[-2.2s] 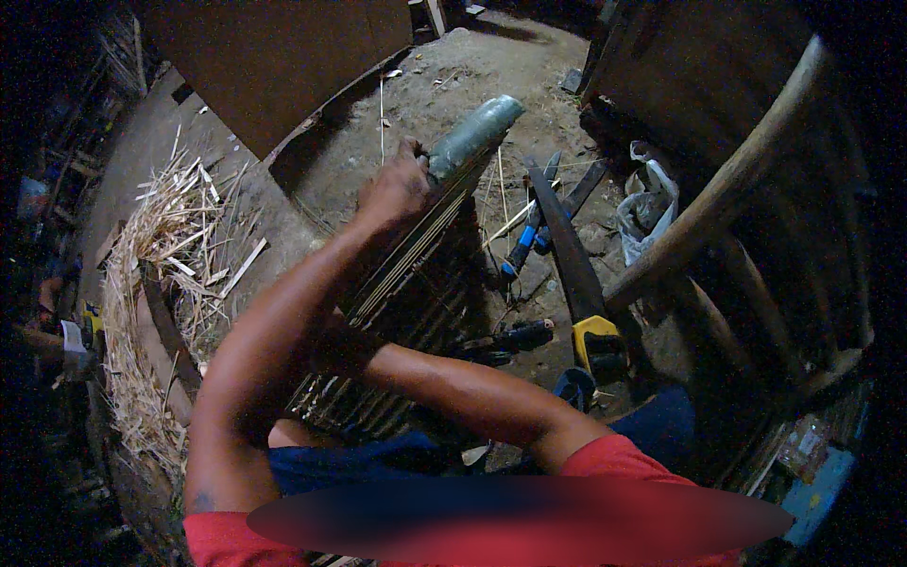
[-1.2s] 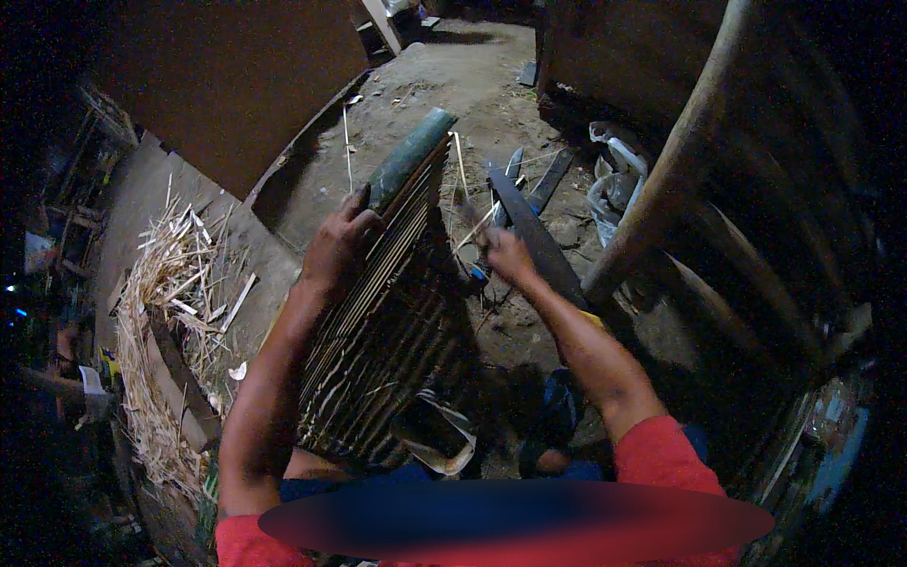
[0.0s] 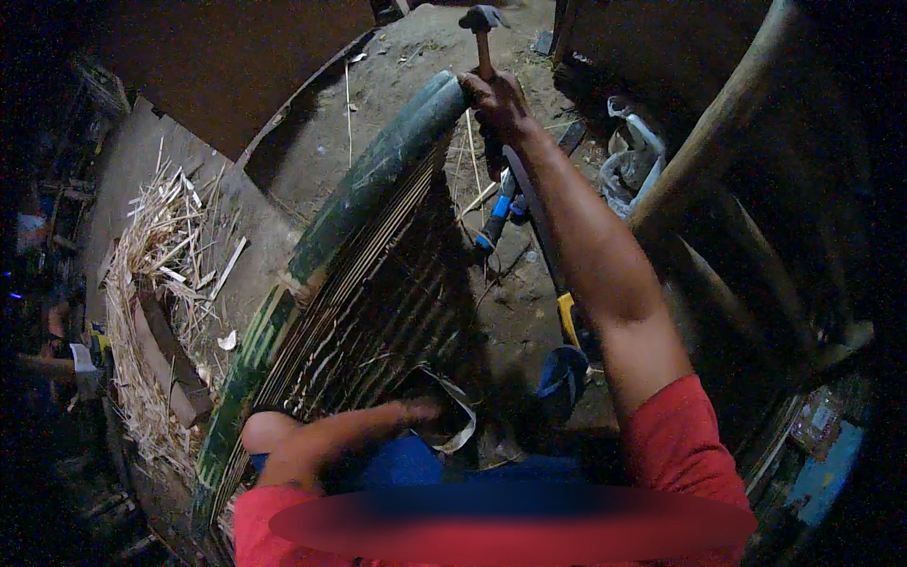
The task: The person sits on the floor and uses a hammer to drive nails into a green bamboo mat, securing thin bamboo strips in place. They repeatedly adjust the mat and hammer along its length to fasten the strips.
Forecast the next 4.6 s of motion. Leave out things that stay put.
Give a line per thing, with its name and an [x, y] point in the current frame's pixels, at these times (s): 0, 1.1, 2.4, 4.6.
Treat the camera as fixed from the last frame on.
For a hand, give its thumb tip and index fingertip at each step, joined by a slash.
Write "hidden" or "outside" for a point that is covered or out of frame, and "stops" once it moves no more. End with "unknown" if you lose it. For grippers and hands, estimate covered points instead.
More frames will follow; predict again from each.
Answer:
claw hammer: [486, 71] [484, 62] [513, 86] [539, 70]
slatted bamboo mat with green edge: [340, 276] [357, 238] [381, 234] [367, 268]
left hand: [421, 366]/[431, 359] [417, 103]/[429, 100] [459, 90]/[452, 75] [439, 150]/[411, 111]
right hand: [461, 76]/[468, 92] [456, 73]/[456, 85] [516, 135]/[517, 73] [522, 147]/[513, 128]

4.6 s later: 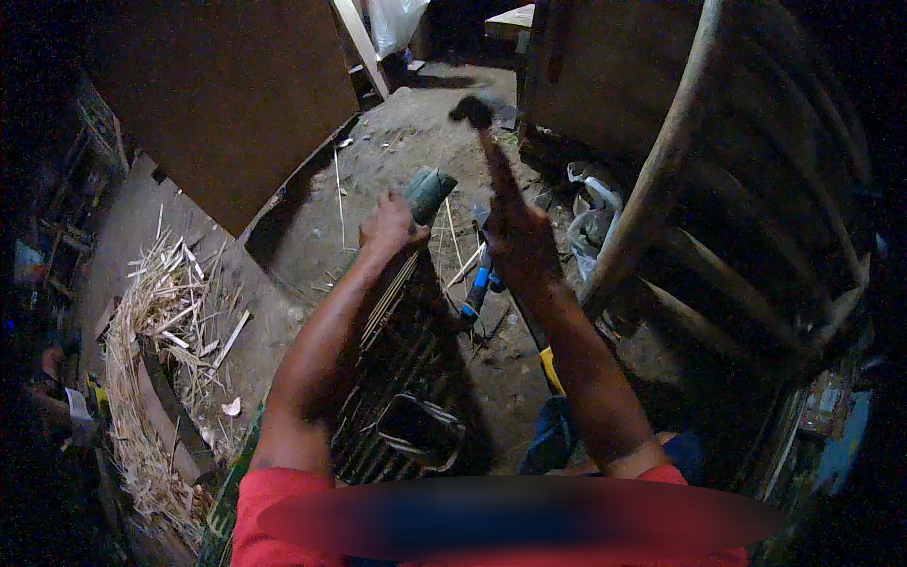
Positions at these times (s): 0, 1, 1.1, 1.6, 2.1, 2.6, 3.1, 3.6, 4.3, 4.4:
claw hammer: [495, 160] [483, 166] [471, 189] [460, 167] [239, 291] [244, 291] [259, 290] [270, 283] [276, 314] [268, 323]
slatted bamboo mat with green edge: [366, 333] [356, 337] [358, 342] [333, 372] [285, 371] [282, 372] [279, 384] [275, 392] stops
left hand: [422, 228]/[397, 193] [418, 235]/[396, 183] [410, 232]/[396, 188] [311, 351]/[307, 319] [270, 308]/[255, 287] [240, 338]/[239, 327] [439, 427]/[439, 426] [440, 431]/[439, 420] [250, 326]/[251, 318] [250, 326]/[252, 318]
right hand: [488, 222]/[480, 207] [476, 215]/[476, 168] [479, 217]/[478, 181] [463, 204]/[470, 176] [272, 306]/[258, 288] [266, 300]/[255, 285] [278, 299]/[271, 288] [285, 301]/[279, 282] [290, 336]/[268, 288] [289, 349]/[260, 299]

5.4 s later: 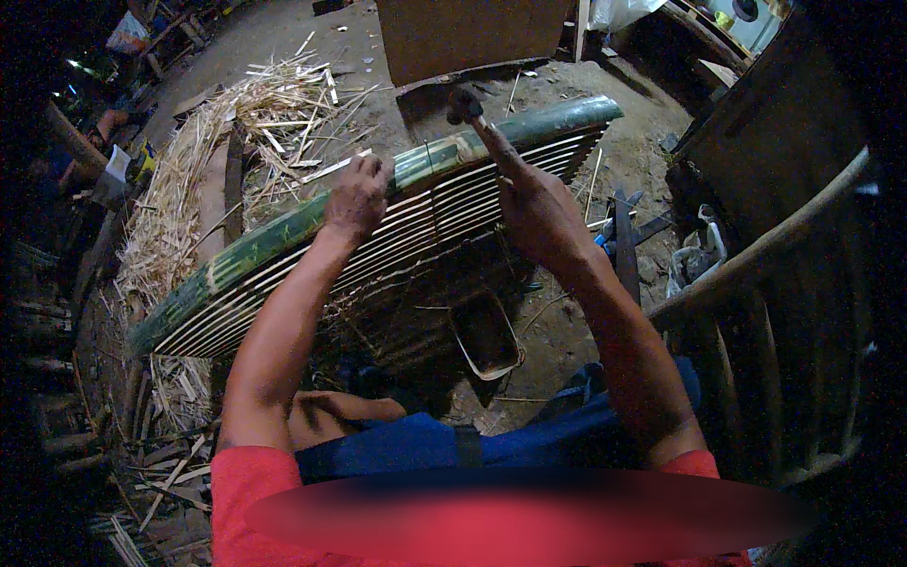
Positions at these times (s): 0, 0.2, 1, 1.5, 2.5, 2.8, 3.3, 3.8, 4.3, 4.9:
claw hammer: [495, 147] [501, 141] [474, 136] [514, 97] [486, 113] [454, 148] [447, 187] [543, 121] [476, 145] [485, 154]
slatted bamboo mat with green edge: [390, 224] [389, 225] [387, 221] [385, 223] [381, 226] [373, 234] [370, 258] [454, 211] [459, 214] [452, 220]
left hand: [379, 191]/[392, 159] [379, 186]/[393, 157] [380, 187]/[393, 158] [382, 184]/[392, 157] [385, 189]/[395, 161] [375, 208]/[379, 168] [290, 280]/[284, 229] [447, 192]/[433, 154] [479, 347]/[488, 343] [483, 356]/[494, 350]
right hand: [508, 190]/[491, 136] [507, 176]/[490, 114] [491, 173]/[471, 109] [494, 167]/[483, 101] [480, 168]/[466, 115] [464, 181]/[460, 129] [415, 195]/[428, 190] [530, 140]/[540, 118] [471, 165]/[474, 143] [483, 175]/[485, 163]

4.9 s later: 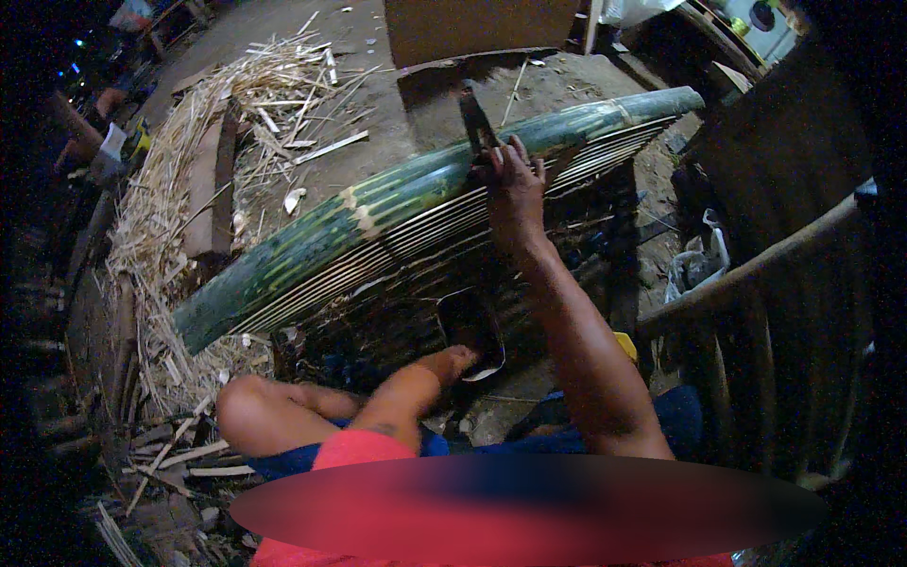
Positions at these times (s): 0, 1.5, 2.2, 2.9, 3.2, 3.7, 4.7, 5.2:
claw hammer: [486, 142] [395, 166] [406, 186] [464, 157] [402, 177] [520, 132] [425, 145] [400, 167]
slatted bamboo mat with green edge: [446, 210] [413, 212] [418, 209] [415, 214] [417, 211] [419, 208] [415, 210] [426, 219]
left hand: [473, 353]/[484, 346] [357, 180]/[356, 169] [340, 229]/[337, 176] [313, 237]/[320, 186] [316, 236]/[319, 185] [320, 237]/[320, 186] [325, 235]/[323, 184] [406, 305]/[425, 289]
right hand: [482, 164]/[486, 151] [421, 231]/[389, 162] [428, 244]/[399, 165] [464, 248]/[462, 167] [417, 234]/[407, 189] [419, 218]/[404, 162] [422, 215]/[402, 168] [405, 191]/[412, 169]

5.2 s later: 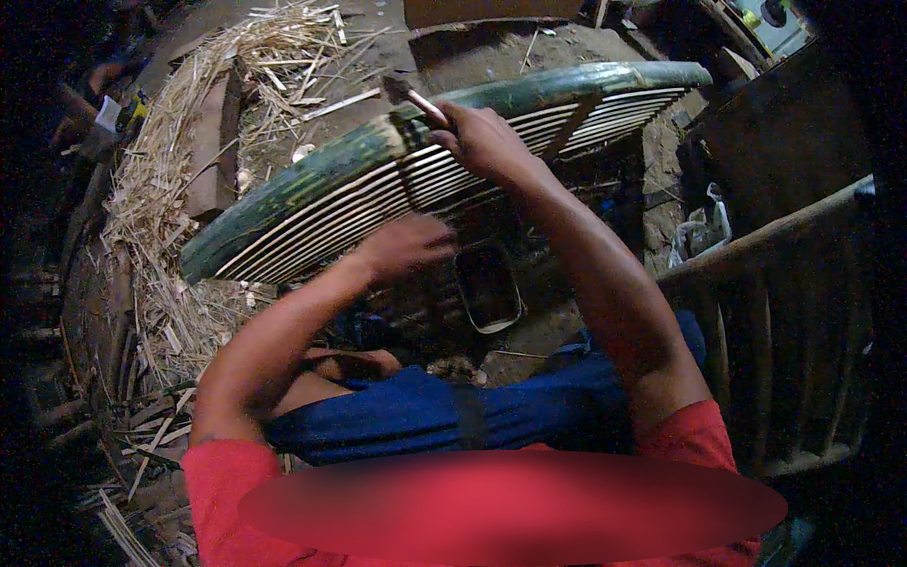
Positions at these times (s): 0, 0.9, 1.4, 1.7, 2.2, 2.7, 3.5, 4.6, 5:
claw hammer: [429, 112] [432, 116] [402, 120] [332, 178] [237, 220] [176, 282] [265, 214] [201, 239] [226, 261]
slatted bamboo mat with green edge: [453, 163] [448, 154] [407, 175] [375, 198] [336, 208] [331, 207] [349, 210] [357, 200] [354, 201]
left hand: [425, 253]/[445, 236] [496, 319]/[500, 315] [388, 257]/[399, 248] [168, 273]/[161, 264] [195, 265]/[193, 261] [193, 261]/[189, 258] [258, 243]/[240, 205] [266, 227]/[252, 201] [266, 222]/[250, 196]
right hand: [434, 134]/[440, 115] [438, 142]/[442, 107] [403, 156]/[404, 120] [347, 201]/[335, 168] [284, 251]/[234, 211] [225, 308]/[167, 273] [310, 251]/[255, 207] [240, 272]/[195, 248] [247, 283]/[214, 267]

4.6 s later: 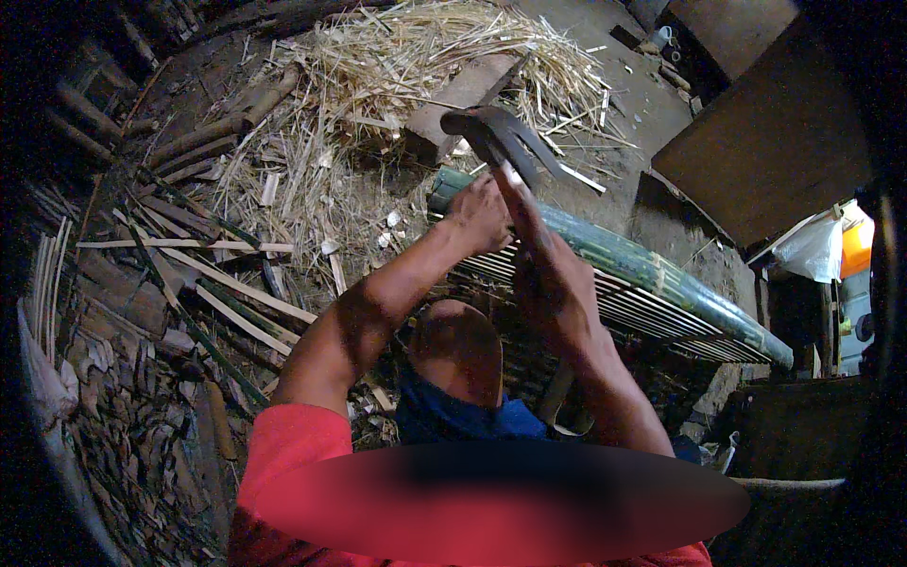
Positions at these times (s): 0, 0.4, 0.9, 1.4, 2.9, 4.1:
claw hammer: [519, 198] [512, 235] [509, 188] [498, 190] [544, 223] [541, 181]
left hand: [508, 225]/[517, 195] [513, 222]/[521, 191] [511, 217]/[518, 188] [509, 216]/[517, 189] [402, 274]/[396, 270] [458, 174]/[464, 165]
right hand: [519, 257]/[510, 200] [510, 269]/[495, 226] [515, 252]/[510, 193] [519, 247]/[518, 192] [554, 250]/[562, 226] [550, 259]/[548, 184]

